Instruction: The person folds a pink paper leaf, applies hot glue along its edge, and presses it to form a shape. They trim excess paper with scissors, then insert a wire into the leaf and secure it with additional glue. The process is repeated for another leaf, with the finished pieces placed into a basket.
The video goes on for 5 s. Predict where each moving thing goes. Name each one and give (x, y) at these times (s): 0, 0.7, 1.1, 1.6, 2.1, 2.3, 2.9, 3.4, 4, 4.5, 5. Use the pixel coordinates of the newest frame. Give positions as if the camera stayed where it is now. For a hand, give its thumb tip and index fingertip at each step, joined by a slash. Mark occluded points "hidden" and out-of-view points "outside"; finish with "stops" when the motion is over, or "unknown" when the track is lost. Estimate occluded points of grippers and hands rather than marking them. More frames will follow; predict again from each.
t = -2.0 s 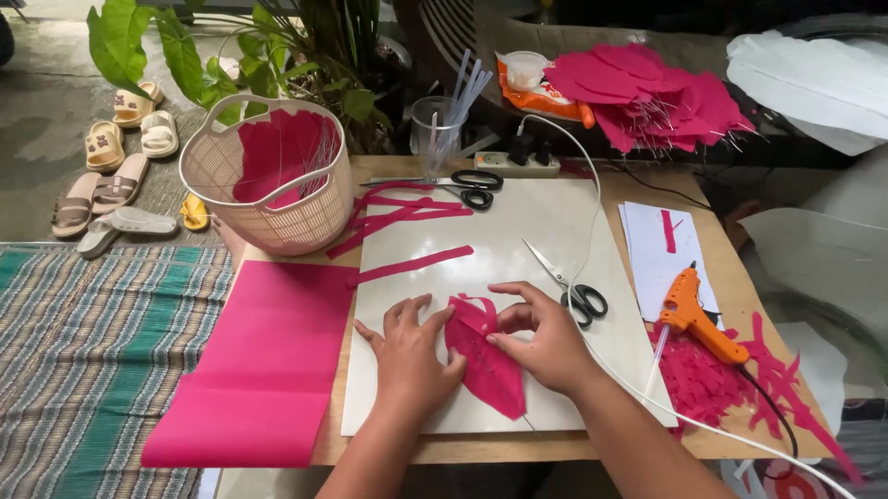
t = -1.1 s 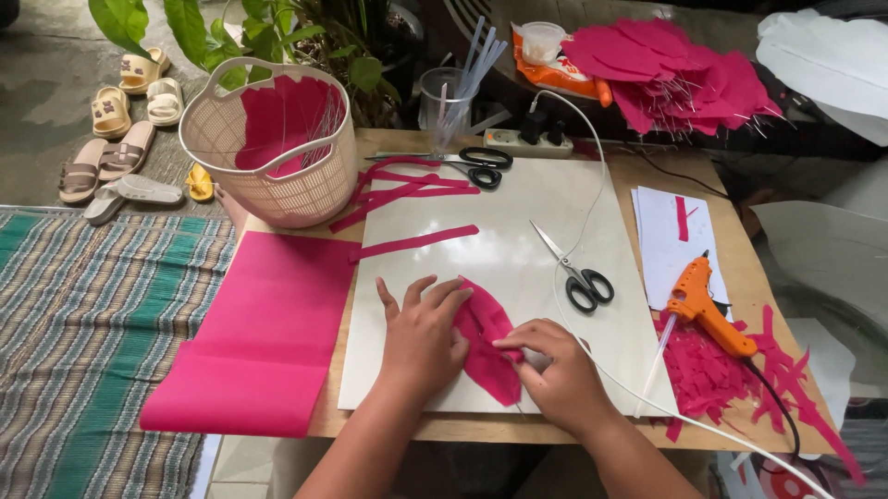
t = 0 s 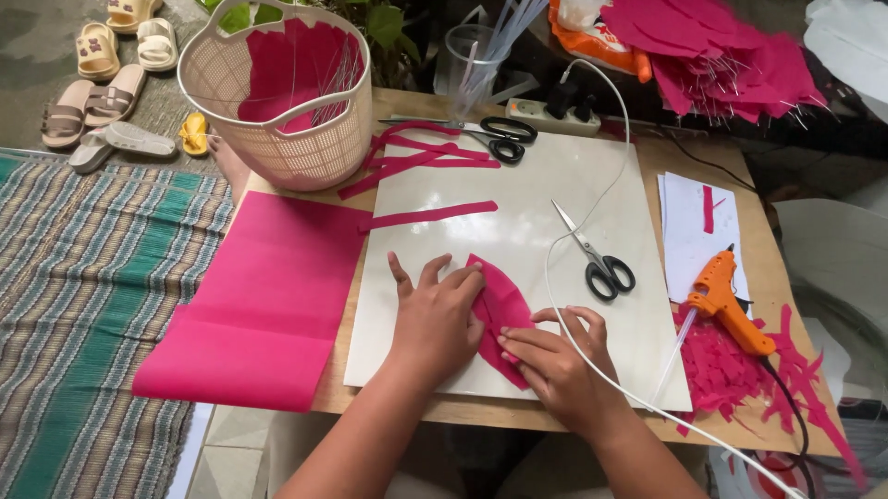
left hand: (466, 313)/(477, 280) (470, 312)/(477, 292) (470, 311)/(477, 295) (507, 341)/(479, 295) (511, 354)/(481, 296) stops
right hand: (513, 360)/(501, 344) (514, 359)/(500, 344) (530, 378)/(512, 356) (531, 391)/(526, 351) (538, 401)/(532, 395) (546, 404)/(537, 397) (543, 408)/(535, 399) (544, 401)/(544, 394) (544, 412)/(544, 397) (566, 389)/(531, 356) (528, 352)/(505, 336)

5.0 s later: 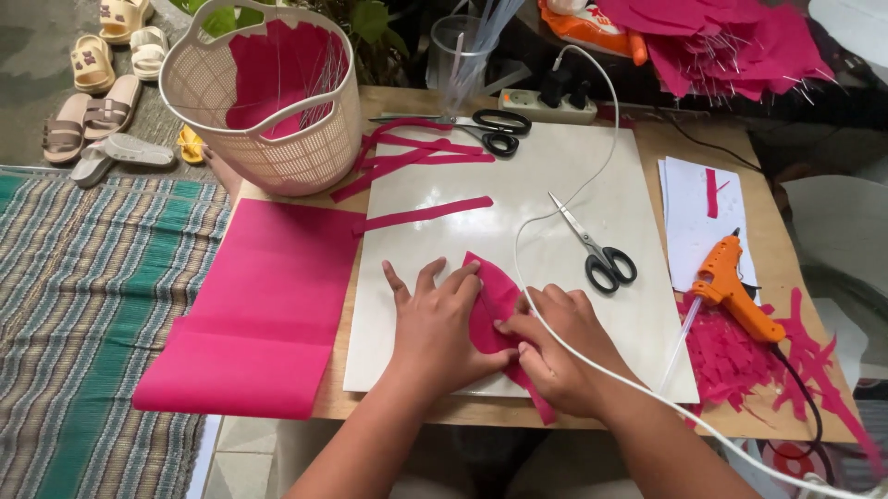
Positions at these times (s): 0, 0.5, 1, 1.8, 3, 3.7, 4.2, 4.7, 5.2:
narrow pink paper strip: (505, 341) (508, 343) (507, 344) (513, 342) (494, 304) (494, 309) (488, 309) stops
pink paper leaf: (493, 313) (492, 319) (492, 323) (501, 323) (507, 332) (505, 327) (500, 321) stops
left hand: (517, 352)/(479, 295) (513, 361)/(479, 271) (514, 364)/(475, 267) (513, 363)/(483, 278) (501, 329)/(491, 302) (498, 334)/(487, 301) (498, 333)/(490, 297) (492, 334)/(480, 286) (494, 335)/(478, 279)
right hand: (528, 350)/(505, 334) (531, 326)/(503, 319) (523, 300)/(484, 289) (548, 329)/(507, 292) (500, 309)/(498, 296) (527, 313)/(507, 298) (540, 349)/(514, 349) (539, 352)/(509, 343) (528, 365)/(505, 346)

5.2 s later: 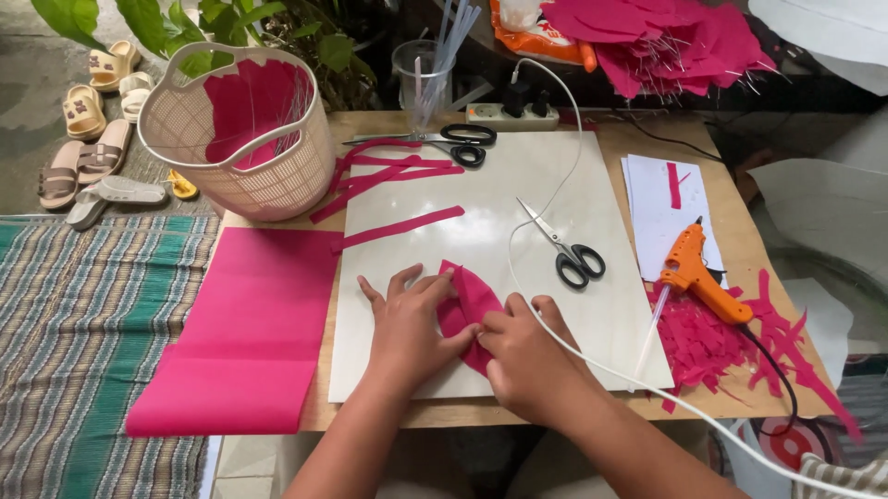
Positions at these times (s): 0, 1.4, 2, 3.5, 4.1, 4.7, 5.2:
orange hot glue gun: (688, 266) (688, 266) (690, 262) (554, 383) (540, 374) stops
left hand: (472, 334)/(454, 281) (469, 333)/(453, 291) (469, 334)/(452, 310) (469, 331)/(452, 304) stops
right hand: (504, 360)/(483, 343) (770, 320)/(757, 299) (712, 288)/(716, 263) (573, 416)/(560, 383) (557, 404)/(553, 382) (551, 395)/(554, 389) (548, 392)/(555, 396)

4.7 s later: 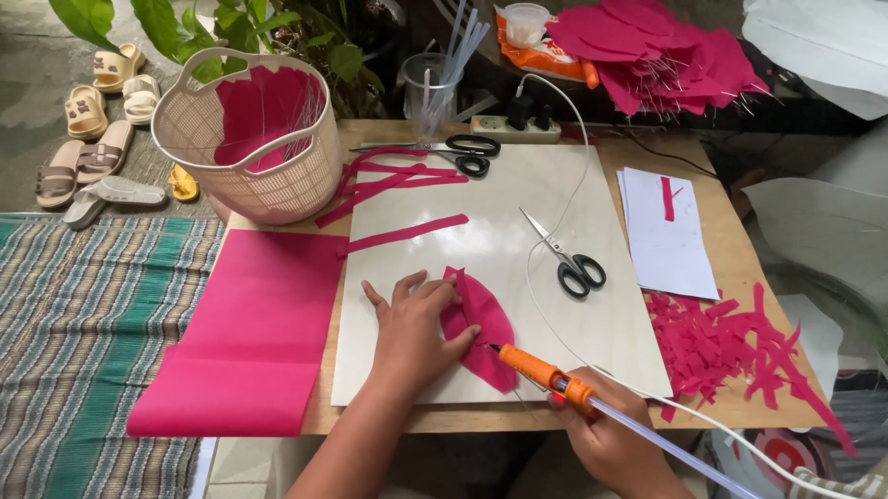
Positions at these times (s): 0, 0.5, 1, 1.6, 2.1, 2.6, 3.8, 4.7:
orange hot glue gun: (548, 377) (546, 377) (546, 376) (547, 380) (549, 389) (547, 388) (559, 387) (561, 398)
right hand: (555, 401)/(556, 396) (552, 398)/(558, 402) (549, 393)/(558, 401) (549, 396)/(557, 406) (550, 404)/(561, 413) (549, 406)/(563, 418) (563, 406)/(572, 414) (568, 421)/(575, 427)

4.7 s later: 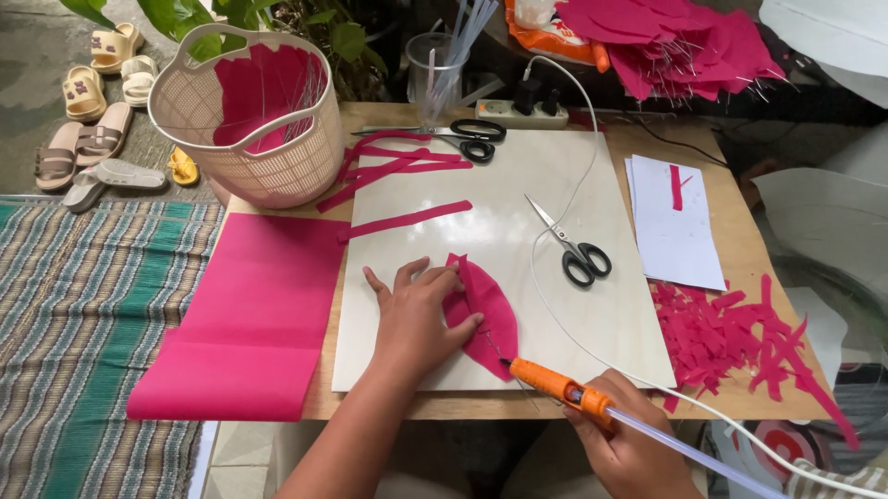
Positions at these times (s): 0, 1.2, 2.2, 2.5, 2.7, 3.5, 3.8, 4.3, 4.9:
orange hot glue gun: (562, 388) (571, 395) (574, 399) (575, 404) (569, 405) (575, 402) (579, 406) (606, 417) (702, 266)
right hand: (568, 412)/(576, 417) (581, 425)/(584, 421) (586, 427)/(590, 423) (585, 434)/(587, 424) (581, 433)/(584, 425) (591, 435)/(592, 424) (601, 438)/(600, 413) (627, 447)/(625, 388) (731, 303)/(726, 256)

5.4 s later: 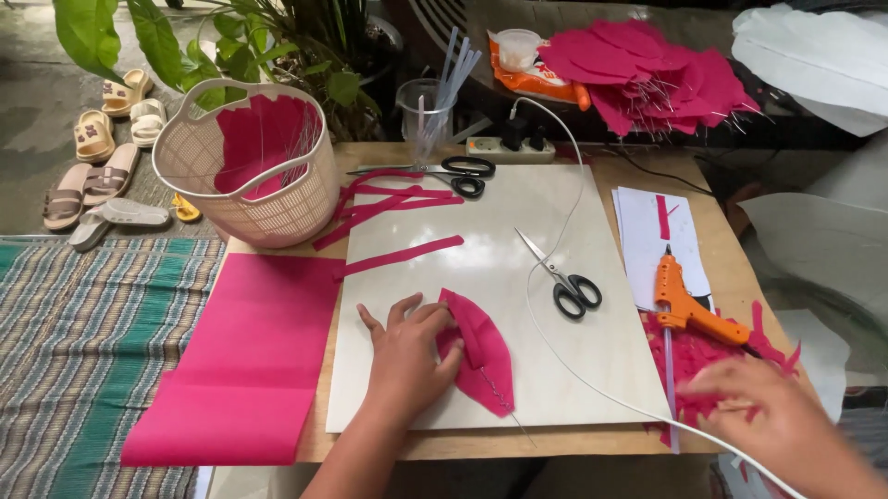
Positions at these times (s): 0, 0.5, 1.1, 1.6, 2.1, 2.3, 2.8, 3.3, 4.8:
narrow pink paper strip: (466, 333) (482, 346) (484, 357) (496, 369) stops
left hand: (458, 349)/(455, 336) (474, 361)/(456, 324) (480, 365)/(456, 335) (479, 363)/(459, 337) (481, 366)/(458, 338) stops
right hand: (709, 419)/(690, 401) (503, 377)/(503, 361) (489, 373)/(499, 369) (516, 392)/(505, 386) (529, 415)/(522, 408) (533, 410)/(521, 408) (541, 416)/(527, 416) (534, 421)/(526, 419) (551, 429)/(506, 385)

